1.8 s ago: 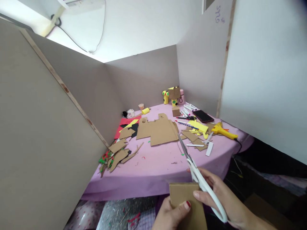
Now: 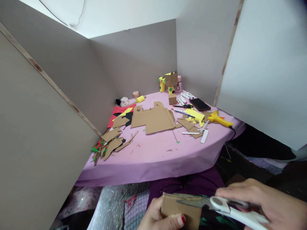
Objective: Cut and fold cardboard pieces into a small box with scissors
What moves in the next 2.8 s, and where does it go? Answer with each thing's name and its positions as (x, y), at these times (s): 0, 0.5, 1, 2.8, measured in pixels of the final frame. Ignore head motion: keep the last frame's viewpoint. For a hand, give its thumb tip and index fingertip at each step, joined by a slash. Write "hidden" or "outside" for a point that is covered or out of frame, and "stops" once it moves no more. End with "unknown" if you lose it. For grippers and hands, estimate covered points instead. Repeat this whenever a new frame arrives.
white-handled scissors: hidden hidden (213, 210) (190, 157)
stack of cardboard rectangles: hidden hidden (190, 216) (159, 160)

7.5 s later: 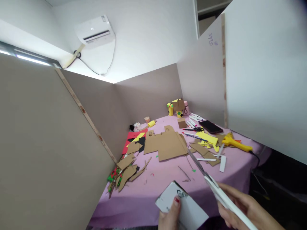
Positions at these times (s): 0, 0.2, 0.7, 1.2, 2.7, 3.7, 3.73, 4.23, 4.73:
white-handled scissors: hidden (202, 178) (187, 164) stops
stack of cardboard rectangles: (182, 206) (186, 206) (181, 201) (172, 181) (170, 176) (170, 175) (170, 174) (176, 181) (177, 188)
left hand: (177, 194)/(173, 189) (177, 191)/(174, 188) (190, 208)/(187, 193) (174, 185)/(180, 174) (161, 172)/(164, 173) (160, 171)/(163, 171) (160, 171)/(163, 171) (174, 179)/(172, 175) (175, 185)/(173, 179)

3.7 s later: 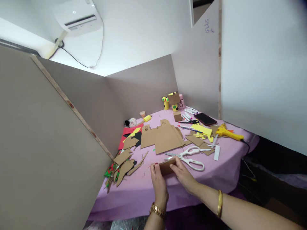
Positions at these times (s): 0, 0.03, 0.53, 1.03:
stack of cardboard rectangles: (167, 167) (167, 167) (173, 173) (174, 179)
left hand: (157, 165)/(160, 164) (157, 165)/(160, 164) (171, 171)/(169, 167) (172, 177)/(170, 171)
right hand: (170, 166)/(169, 162) (170, 165)/(169, 162) (179, 168)/(177, 164) (183, 167)/(179, 165)

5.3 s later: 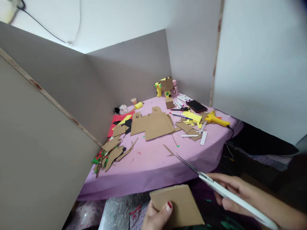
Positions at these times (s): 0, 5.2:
white-handled scissors: (206, 178) (185, 131)
stack of cardboard rectangles: (177, 206) (147, 187)
left hand: (169, 199)/(169, 188) (141, 182)/(146, 179)
right hand: (220, 202)/(203, 178) (138, 144)/(137, 140)

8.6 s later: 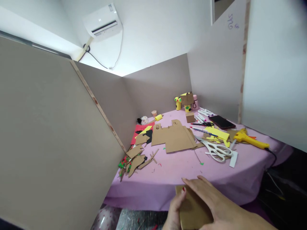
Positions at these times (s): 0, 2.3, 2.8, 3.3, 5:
stack of cardboard rectangles: (193, 208) (183, 167) (187, 168) (194, 163) (185, 170)
small cardboard piece: (142, 139) (143, 133) (183, 152) hidden hidden
large cardboard cutout sheet: (174, 137) (174, 137) (174, 137) (174, 137) (158, 131)
left hand: (184, 187)/(196, 190) (143, 129)/(142, 128) (177, 152)/(180, 154) (186, 159)/(190, 158) (156, 138)/(155, 138)

